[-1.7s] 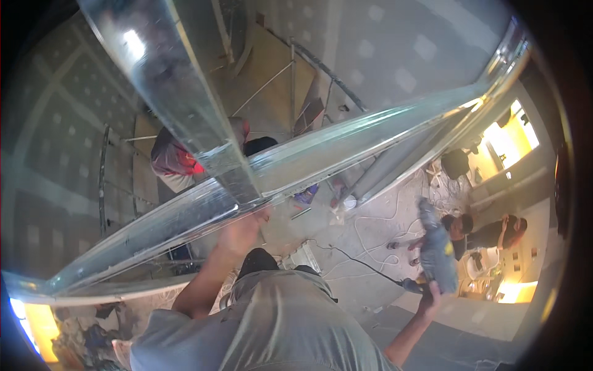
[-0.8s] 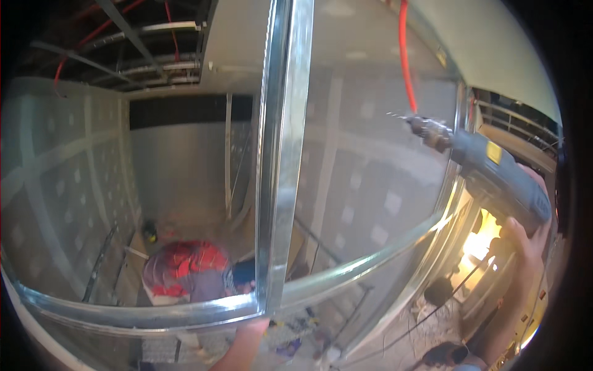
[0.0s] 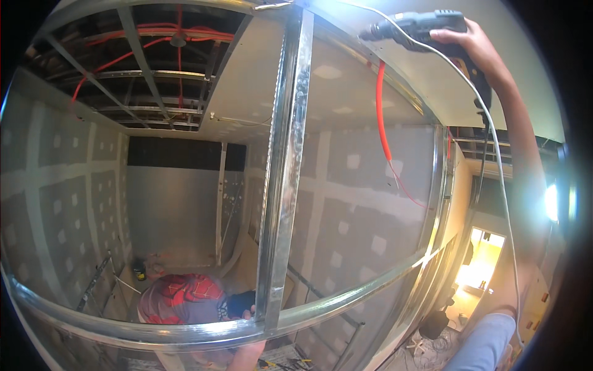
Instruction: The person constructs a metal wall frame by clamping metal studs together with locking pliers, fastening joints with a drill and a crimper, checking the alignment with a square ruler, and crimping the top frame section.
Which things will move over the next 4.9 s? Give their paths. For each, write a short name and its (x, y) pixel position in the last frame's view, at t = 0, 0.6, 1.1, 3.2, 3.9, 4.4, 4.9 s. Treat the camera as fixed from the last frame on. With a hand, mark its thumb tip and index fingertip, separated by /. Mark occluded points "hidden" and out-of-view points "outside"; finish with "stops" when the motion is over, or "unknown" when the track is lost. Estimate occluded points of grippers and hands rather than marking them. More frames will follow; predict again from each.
left hand: (225, 318)/(244, 320) (227, 319)/(243, 321) (221, 321)/(242, 323) (231, 319)/(257, 310) (227, 319)/(255, 305) (223, 320)/(249, 305) (224, 320)/(249, 304)

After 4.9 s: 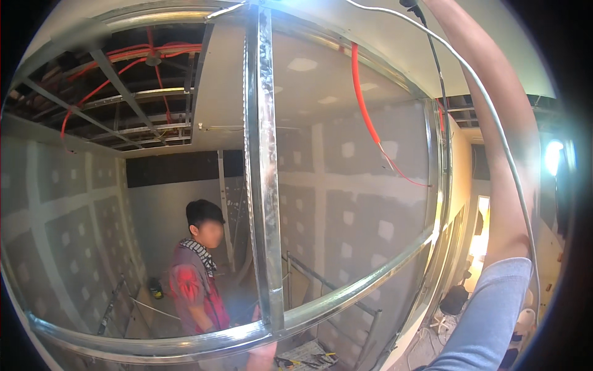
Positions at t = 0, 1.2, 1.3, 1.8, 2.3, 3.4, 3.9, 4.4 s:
gray corded electric drill: hidden hidden (455, 18) (445, 208) (400, 292) (339, 361) (312, 363) outside
left hand: (235, 325)/(259, 307) (232, 323)/(258, 307) (232, 323)/(257, 306) (240, 322)/(258, 307) (236, 321)/(254, 308) (218, 354)/(230, 345) outside outside

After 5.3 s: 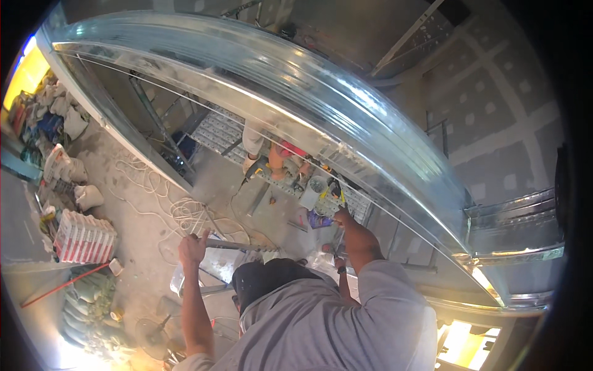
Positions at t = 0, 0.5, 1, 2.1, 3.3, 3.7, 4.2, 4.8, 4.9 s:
yellow-handled hand riveter (crimper): hidden hidden hidden hidden hidden hidden hidden (335, 180) (351, 192)
left hand: (208, 230)/(197, 242) (207, 230)/(196, 244) (207, 230)/(196, 243) (202, 229)/(193, 242) (200, 225)/(191, 238) (215, 220)/(198, 213) (333, 146)/(332, 132) (339, 179)/(342, 167) (350, 206)/(354, 193)
right hand: (334, 218)/(339, 207) (330, 219)/(334, 207) (333, 217)/(335, 205) (341, 228)/(341, 232) (329, 229)/(326, 231) (336, 225)/(341, 216) (335, 183)/(344, 176) (321, 182)/(328, 174) (328, 193)/(331, 185)

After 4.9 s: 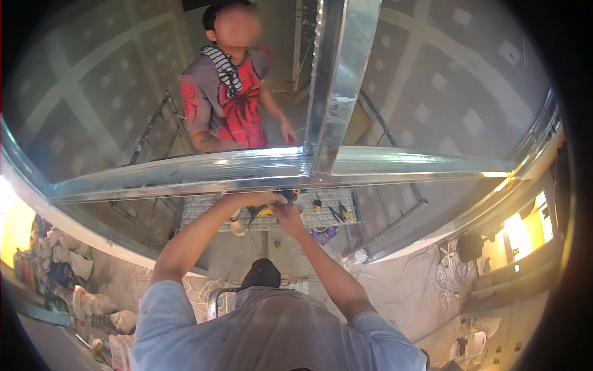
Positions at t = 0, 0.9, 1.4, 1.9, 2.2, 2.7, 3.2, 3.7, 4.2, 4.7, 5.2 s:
yellow-handled hand riveter (crimper): (287, 197) (434, 245) hidden hidden hidden hidden hidden hidden hidden hidden hidden
left hand: (286, 206)/(286, 196) (421, 238)/(440, 182) unknown
right hand: (274, 208)/(276, 201) (421, 264)/(424, 221) unknown

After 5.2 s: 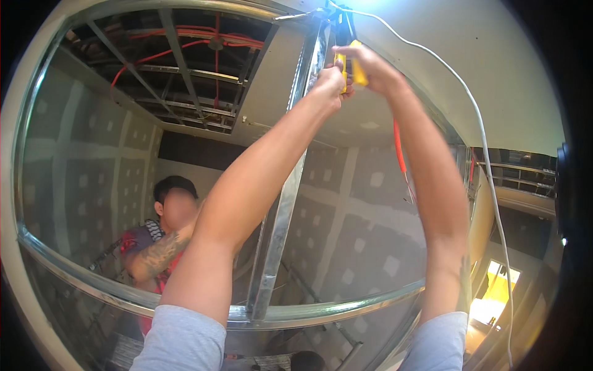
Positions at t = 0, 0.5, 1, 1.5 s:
yellow-handled hand riveter (crimper): (347, 51) (344, 60) (335, 62) (345, 56)
left hand: (336, 61)/(345, 71) (347, 58)/(342, 81) (331, 70)/(337, 84) (355, 62)/(343, 74)
right hand: (336, 45)/(338, 54) (341, 50)/(337, 59) (323, 55)/(322, 58) (341, 42)/(336, 52)

